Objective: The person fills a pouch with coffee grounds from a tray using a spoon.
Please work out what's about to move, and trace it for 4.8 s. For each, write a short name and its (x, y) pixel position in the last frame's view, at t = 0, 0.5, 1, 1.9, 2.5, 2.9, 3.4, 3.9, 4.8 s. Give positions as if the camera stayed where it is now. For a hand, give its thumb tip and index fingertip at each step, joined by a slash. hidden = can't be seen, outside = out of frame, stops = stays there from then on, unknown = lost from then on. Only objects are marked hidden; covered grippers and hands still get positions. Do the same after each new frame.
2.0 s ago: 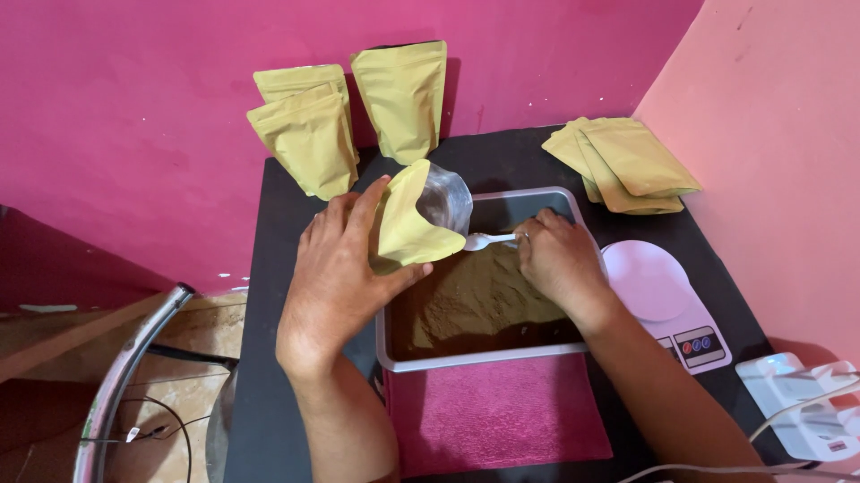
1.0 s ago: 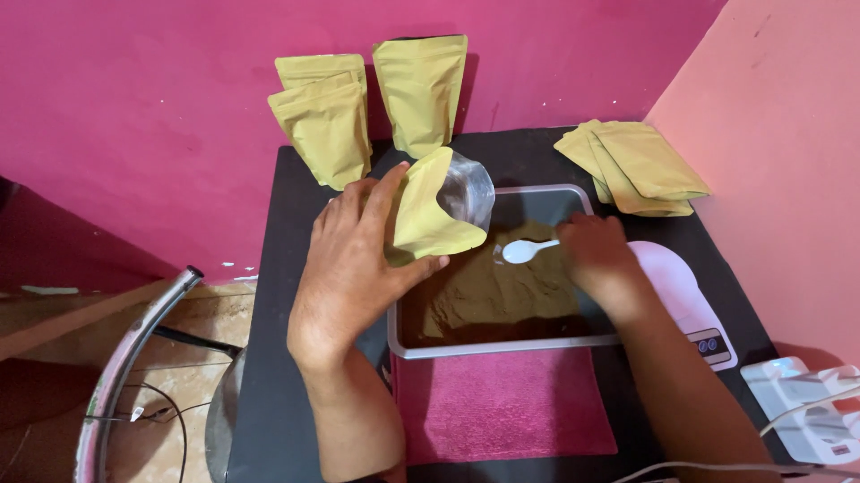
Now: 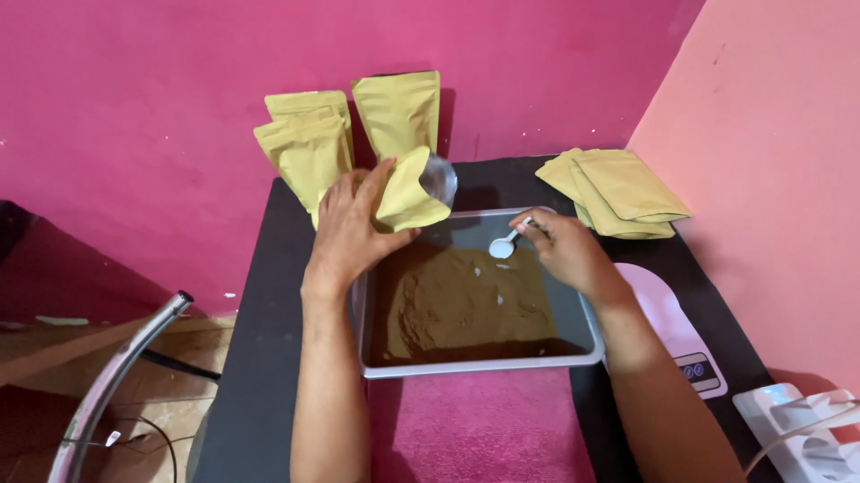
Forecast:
open yellow foil-lined pouch: (400, 196) (382, 198) (377, 197) (370, 193) stops
white plastic spoon: (509, 239) (542, 262) (497, 298) (480, 267) (540, 288) (500, 270) (506, 250) (503, 241) (490, 240)
left hand: (416, 238)/(390, 160) (393, 236)/(370, 173) (393, 231)/(364, 177) (395, 223)/(351, 181) stops
right hand: (520, 229)/(507, 223) (542, 231)/(534, 231) (501, 257)/(489, 259) (501, 262)/(489, 261) (541, 259)/(536, 265) (520, 244)/(505, 242) (525, 244)/(509, 239) (521, 236)/(509, 232) (518, 231)/(512, 218)

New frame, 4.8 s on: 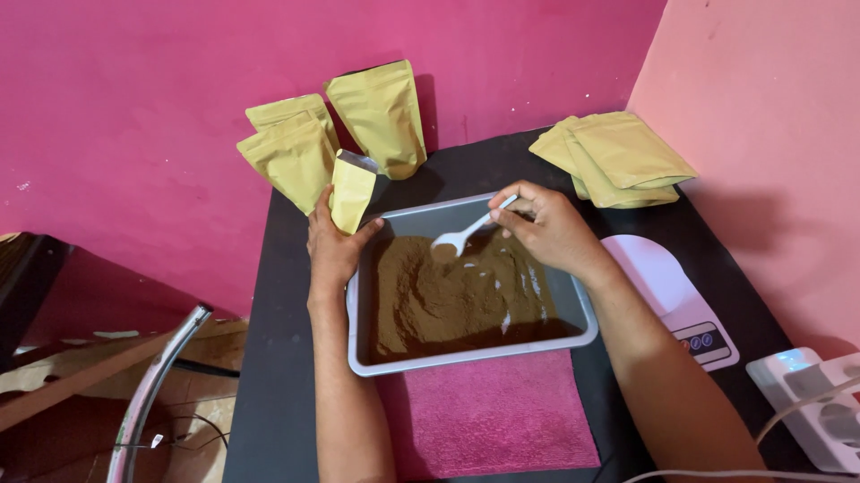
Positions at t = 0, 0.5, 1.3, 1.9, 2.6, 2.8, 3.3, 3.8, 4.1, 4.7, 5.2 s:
white plastic spoon: (469, 231) (497, 278) (484, 278) (482, 276) (487, 242) (475, 259) (478, 268) (498, 251) (487, 295) (509, 238) (510, 223)
right hand: (497, 219)/(489, 206) (506, 253)/(492, 256) (501, 257)/(485, 257) (508, 262)/(488, 261) (514, 233)/(499, 229) (497, 257)/(483, 256) (498, 253)/(482, 252) (519, 236)/(500, 236) (496, 279)/(482, 285) (527, 227)/(511, 222) (529, 220)/(520, 214)

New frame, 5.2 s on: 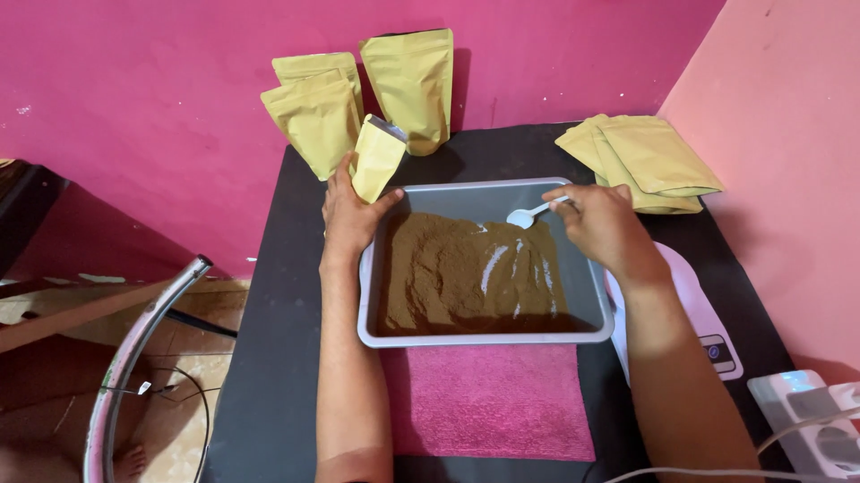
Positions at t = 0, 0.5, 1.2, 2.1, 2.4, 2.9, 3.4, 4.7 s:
white plastic spoon: (533, 212) (490, 275) (520, 217) (519, 218) (531, 214) (564, 291) (523, 303) (450, 280)
right hand: (553, 211)/(545, 204) (516, 256)/(499, 254) (556, 213)/(537, 206) (541, 218)/(520, 213) (554, 215)/(538, 213) (577, 266)/(567, 272) (523, 266)/(523, 278) (468, 266)/(448, 265)

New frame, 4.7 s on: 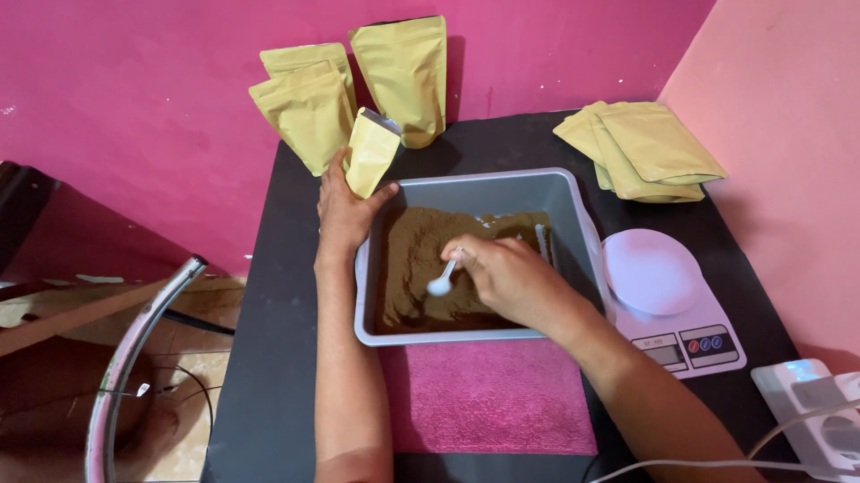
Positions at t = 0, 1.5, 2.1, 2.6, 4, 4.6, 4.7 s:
white plastic spoon: (446, 275) (413, 307) (446, 249) (418, 303) (450, 253) (494, 305) (482, 294)
right hand: (465, 260)/(444, 260) (427, 305)/(413, 300) (473, 250)/(462, 238) (438, 301)/(422, 301) (487, 245)/(468, 241) (522, 288)/(510, 291) (508, 269)/(495, 278)

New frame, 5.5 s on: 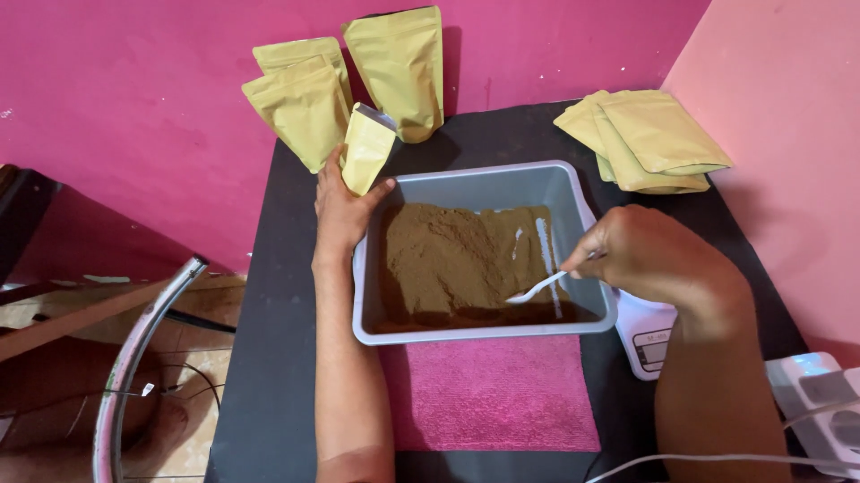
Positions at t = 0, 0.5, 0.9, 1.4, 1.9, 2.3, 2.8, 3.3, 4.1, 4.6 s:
white plastic spoon: (537, 288) (519, 271) (519, 266) (480, 216) (538, 209) (507, 228) (536, 195) (548, 201) (544, 206) (512, 206)
right hand: (579, 268)/(567, 279) (541, 264)/(540, 262) (545, 275)/(550, 265) (508, 219)/(499, 211) (568, 212)/(558, 212) (529, 233)/(518, 232) (565, 200)/(552, 196) (554, 193)/(550, 192) (555, 199)/(554, 193) (554, 205)/(565, 197)

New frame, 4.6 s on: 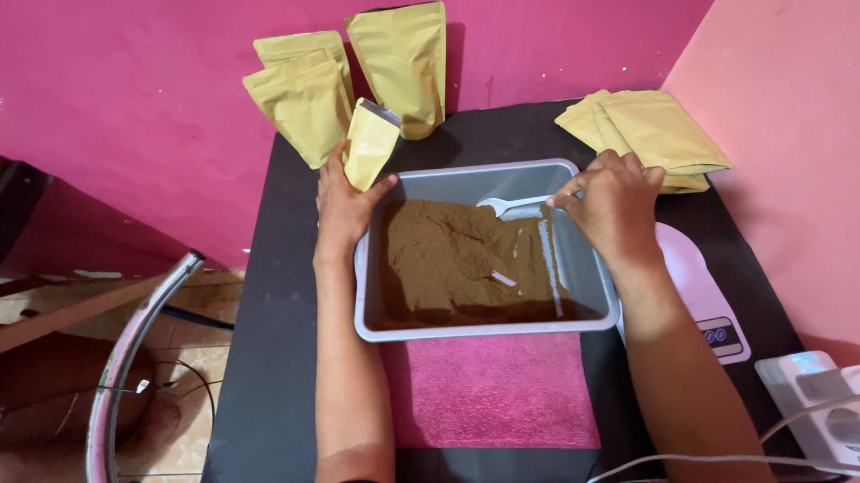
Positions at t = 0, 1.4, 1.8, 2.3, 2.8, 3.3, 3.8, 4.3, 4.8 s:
white plastic spoon: (513, 204) (545, 192) (510, 233) (523, 213) (508, 238) (499, 201) (489, 218) (541, 210) (480, 217)
right hand: (556, 203)/(567, 195) (568, 192)/(577, 197) (526, 230)/(537, 238) (544, 222)/(560, 221) (526, 232)/(538, 239) (534, 211)/(542, 216) (520, 225)/(522, 232) (562, 211)/(574, 217) (519, 228)/(531, 233)

